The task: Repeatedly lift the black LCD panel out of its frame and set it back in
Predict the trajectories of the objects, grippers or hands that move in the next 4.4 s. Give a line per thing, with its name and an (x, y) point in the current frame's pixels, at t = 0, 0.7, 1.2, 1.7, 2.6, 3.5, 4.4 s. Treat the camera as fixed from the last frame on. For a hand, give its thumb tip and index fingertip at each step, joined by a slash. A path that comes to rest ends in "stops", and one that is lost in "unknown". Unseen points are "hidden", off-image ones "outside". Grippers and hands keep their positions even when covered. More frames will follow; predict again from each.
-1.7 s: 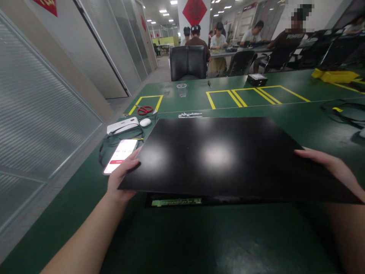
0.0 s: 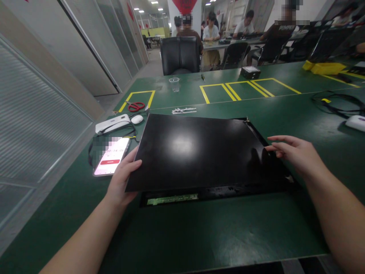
black LCD panel: (202, 151) (205, 152) (206, 152) (209, 153) stops
left hand: (147, 160)/(151, 143) (151, 161)/(154, 145) (155, 161)/(157, 146) (159, 166)/(158, 150) (160, 163)/(154, 146) (161, 163)/(155, 150) (161, 167)/(158, 157)

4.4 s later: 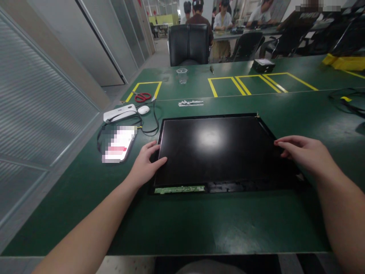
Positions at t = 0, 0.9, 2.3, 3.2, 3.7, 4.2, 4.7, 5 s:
left hand: (167, 157)/(164, 148) (166, 157)/(165, 148) (171, 177)/(177, 164) (167, 181)/(178, 175) (168, 181)/(177, 179) (170, 182)/(178, 171) (170, 182)/(179, 164) (170, 182)/(179, 164)

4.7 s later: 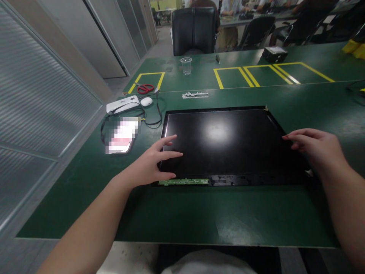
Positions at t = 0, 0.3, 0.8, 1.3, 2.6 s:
left hand: (174, 174)/(182, 156) (174, 174)/(182, 157) (172, 159)/(177, 148) (159, 146)/(161, 140) (162, 142)/(161, 134)
right hand: (288, 138)/(287, 136) (286, 138)/(286, 136) (292, 136)/(290, 135) (289, 139)/(288, 137) (279, 142)/(285, 138)

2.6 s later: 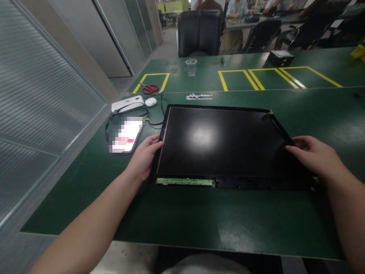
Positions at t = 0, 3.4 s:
black LCD panel: (225, 142) (343, 120)
left hand: (165, 143)/(165, 135) (173, 153)/(168, 138)
right hand: (284, 147)/(290, 143) outside

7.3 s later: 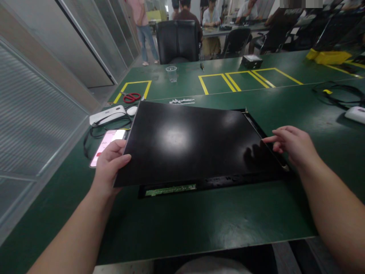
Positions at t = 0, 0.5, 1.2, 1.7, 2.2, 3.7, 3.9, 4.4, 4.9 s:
black LCD panel: (196, 142) (196, 142) (199, 143) (201, 142) (201, 141) stops
left hand: (135, 157)/(130, 148) (135, 156)/(131, 148) (141, 157)/(136, 149) (146, 155)/(143, 147) (148, 154)/(145, 147) (156, 158)/(152, 143) stops
right hand: (269, 132)/(277, 133) (268, 132)/(275, 134) (270, 133)/(276, 135) (270, 133)/(276, 136) (269, 134)/(273, 138) (265, 138)/(269, 140) stops

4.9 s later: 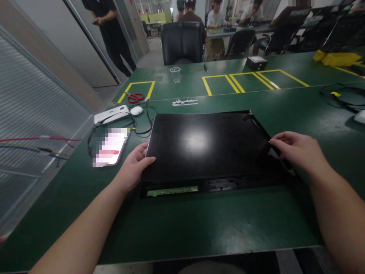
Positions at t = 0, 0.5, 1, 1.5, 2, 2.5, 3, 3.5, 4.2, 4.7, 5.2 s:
left hand: (160, 158)/(157, 143) (161, 159)/(157, 144) (161, 161)/(158, 142) (160, 161)/(158, 141) (160, 159)/(157, 141) (160, 160)/(157, 142) (159, 161)/(157, 143) (159, 161)/(157, 142) (156, 151)/(153, 140) (157, 153)/(153, 143) (157, 158)/(156, 150)

